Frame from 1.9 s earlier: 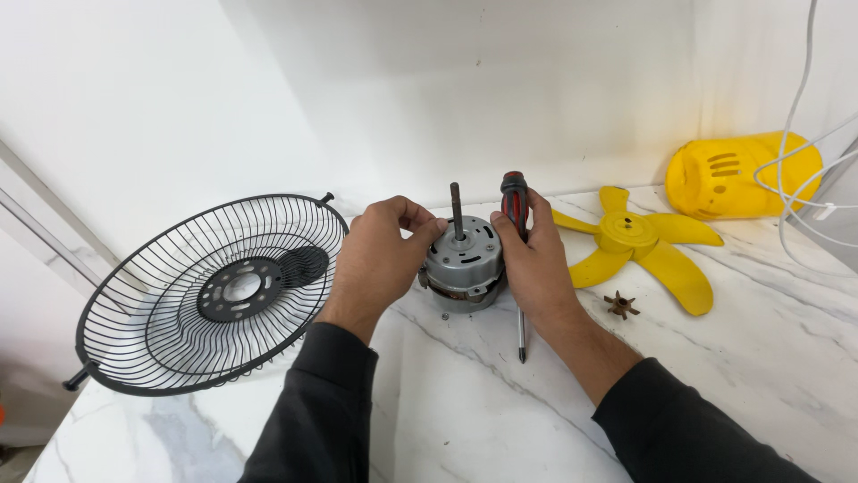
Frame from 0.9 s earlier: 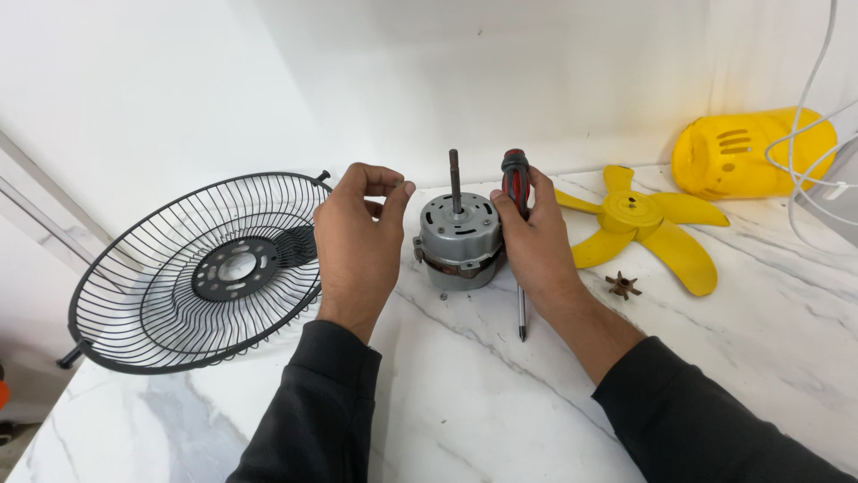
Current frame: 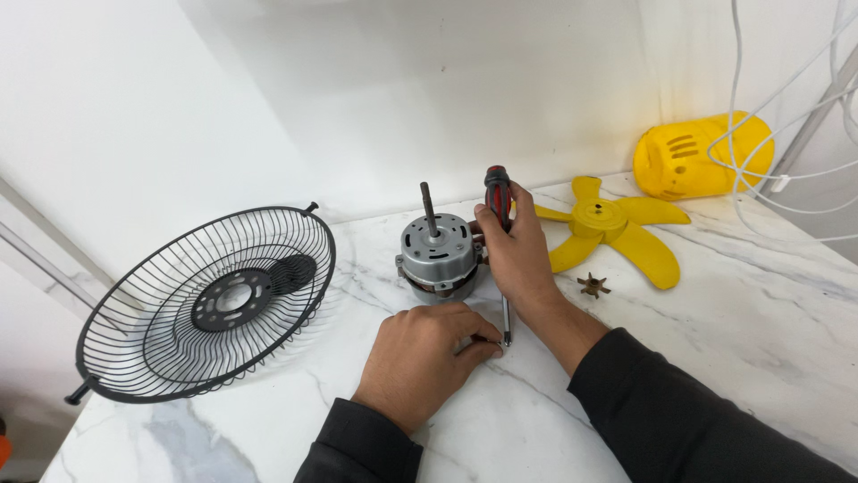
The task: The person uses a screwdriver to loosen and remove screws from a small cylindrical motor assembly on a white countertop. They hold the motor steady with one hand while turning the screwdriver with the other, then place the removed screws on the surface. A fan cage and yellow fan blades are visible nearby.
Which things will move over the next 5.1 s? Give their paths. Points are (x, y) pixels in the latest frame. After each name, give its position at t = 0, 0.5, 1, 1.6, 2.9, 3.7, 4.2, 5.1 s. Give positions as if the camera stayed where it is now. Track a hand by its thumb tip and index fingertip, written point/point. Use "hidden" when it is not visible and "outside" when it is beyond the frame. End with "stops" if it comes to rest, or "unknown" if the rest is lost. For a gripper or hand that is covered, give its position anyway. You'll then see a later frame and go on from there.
red and black screwdriver: (501, 220) (514, 202) (530, 167) (520, 187) (518, 174) (509, 141) (507, 145) (456, 147)
silver cylindrical fan motor: (438, 256) (441, 254) (443, 251) (442, 249) (432, 239) (438, 234) stops
left hand: (496, 352)/(491, 347) (479, 308)/(451, 325) (488, 277)/(403, 213) (476, 271)/(418, 212) (435, 258)/(398, 201) (439, 254)/(404, 209) (439, 255)/(399, 205) (428, 257)/(420, 246)
right hand: (479, 209)/(496, 189) (495, 192)/(513, 167) (506, 150)/(540, 106) (492, 167)/(506, 138) (480, 170)/(479, 189) (471, 130)/(473, 158) (468, 135)/(470, 156) (425, 176)/(456, 138)

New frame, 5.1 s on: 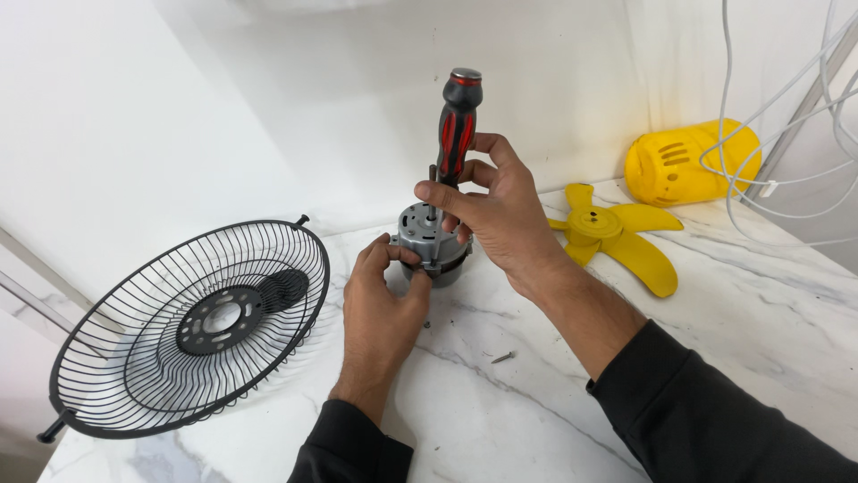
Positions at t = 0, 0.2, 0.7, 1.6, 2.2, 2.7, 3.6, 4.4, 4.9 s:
red and black screwdriver: (450, 161) (440, 161) (425, 163) (431, 158) (425, 161) (429, 161) (430, 160) (434, 159) (425, 156)
left hand: (422, 271)/(413, 260) (428, 291)/(404, 267) (434, 275)/(411, 271) (426, 267)/(415, 261) stops
right hand: (420, 191)/(450, 152) (419, 193)/(438, 173) (422, 191)/(427, 156) (413, 195)/(422, 174) (409, 196)/(430, 175) (418, 191)/(423, 176) (416, 193)/(429, 184) (418, 194)/(434, 179) (422, 189)/(422, 182)

